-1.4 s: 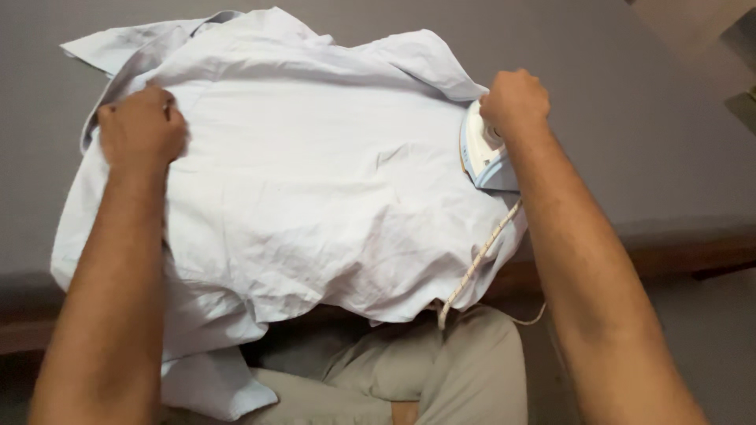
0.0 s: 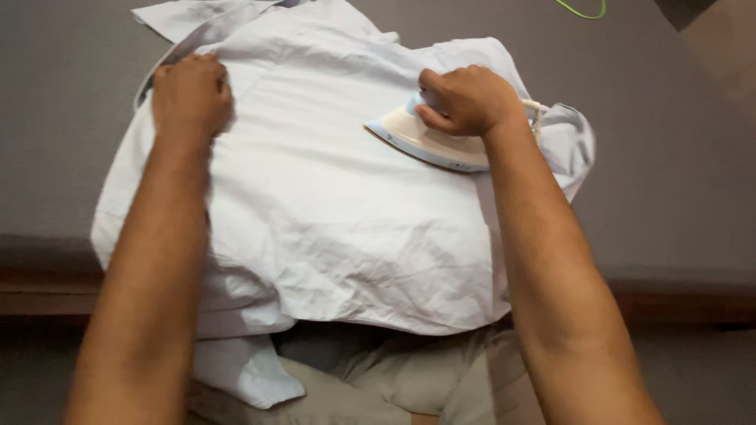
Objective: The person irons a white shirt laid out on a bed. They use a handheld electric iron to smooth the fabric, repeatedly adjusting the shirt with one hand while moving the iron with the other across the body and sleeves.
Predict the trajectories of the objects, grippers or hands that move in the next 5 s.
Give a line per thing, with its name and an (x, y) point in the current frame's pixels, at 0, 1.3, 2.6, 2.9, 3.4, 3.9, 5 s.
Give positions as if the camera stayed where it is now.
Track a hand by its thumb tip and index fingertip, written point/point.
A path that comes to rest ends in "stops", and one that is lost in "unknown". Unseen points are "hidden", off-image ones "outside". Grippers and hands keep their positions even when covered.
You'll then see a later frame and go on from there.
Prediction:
white and blue electric iron: (437, 136) (569, 168) (558, 152) (565, 167) (583, 172) (521, 152) (384, 148)
white shirt: (337, 183) (333, 179) (330, 168) (335, 170) (342, 179) (343, 184) (331, 191)
left hand: (218, 77)/(220, 85) (205, 84)/(211, 85) (195, 81)/(199, 76) (191, 79)/(199, 70) (202, 80)/(203, 81) (290, 122)/(292, 104) (263, 120)/(260, 121)
right hand: (422, 110)/(433, 91) (556, 127)/(580, 130) (554, 109)/(579, 116) (558, 124)/(584, 132) (558, 135)/(583, 138) (498, 142)/(518, 127) (363, 129)/(394, 115)

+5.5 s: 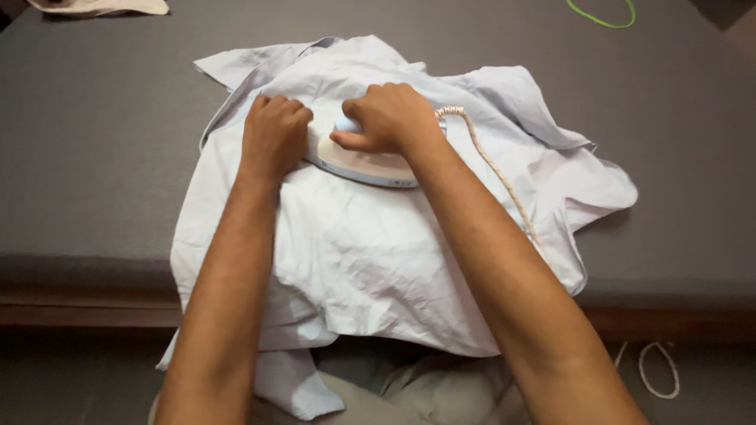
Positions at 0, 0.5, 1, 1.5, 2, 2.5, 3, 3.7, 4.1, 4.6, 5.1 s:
white and blue electric iron: (366, 156) (327, 136) (395, 135) (480, 161) (480, 161) (480, 161) (480, 161) (380, 148) (317, 126) (426, 142) (566, 171)
white shirt: (372, 207) (362, 206) (356, 198) (361, 185) (354, 187) (367, 183) (372, 193) (375, 209) (373, 205) (368, 201) (380, 191)
left hand: (301, 121)/(304, 126) (281, 107)/(292, 97) (264, 117)/(273, 109) (263, 119)/(272, 115) (261, 116)/(268, 114) (269, 118)/(277, 117) (274, 115)/(277, 118) (259, 110)/(262, 112) (257, 110)/(255, 94) (260, 107)/(259, 108) (289, 114)/(295, 113)
right hand: (338, 138)/(362, 123) (297, 101)/(330, 98) (376, 91)/(390, 94) (512, 75)/(494, 100) (476, 83)/(473, 85) (564, 187)/(609, 171) (590, 160)/(594, 137) (383, 133)/(377, 105) (326, 106)/(323, 83) (433, 120)/(437, 100) (568, 153)/(579, 132)

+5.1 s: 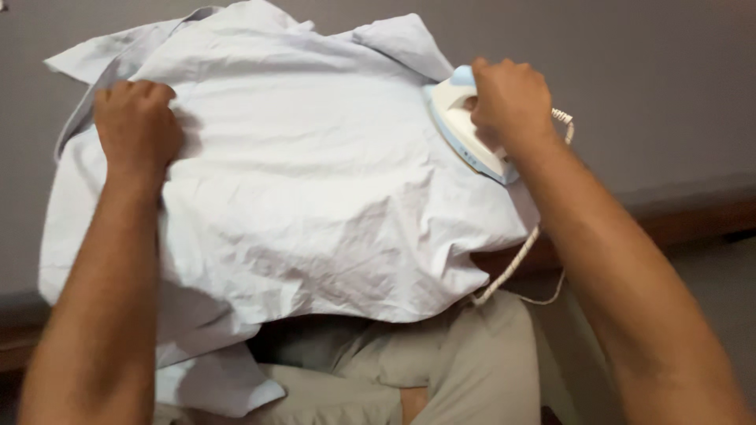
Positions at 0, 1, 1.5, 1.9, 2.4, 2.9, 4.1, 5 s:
white and blue electric iron: (470, 128) (486, 113) (477, 95) (479, 94) (482, 123) (441, 124) (419, 118) (316, 119)
white shirt: (295, 177) (287, 173) (302, 172) (291, 176) (307, 175) (303, 184) (302, 184) (305, 191)
left hand: (163, 108)/(171, 106) (423, 54)/(416, 37) (440, 51)/(433, 31) (425, 53)/(423, 49) (207, 68)/(198, 75) (167, 93)/(157, 85) (143, 110)/(129, 102) (148, 108)/(134, 100)
right hand: (475, 107)/(483, 82) (492, 99)/(502, 81) (483, 83)/(492, 65) (482, 77)/(489, 59) (479, 113)/(479, 82) (446, 104)/(453, 75) (401, 100)/(419, 75) (303, 96)/(327, 75)

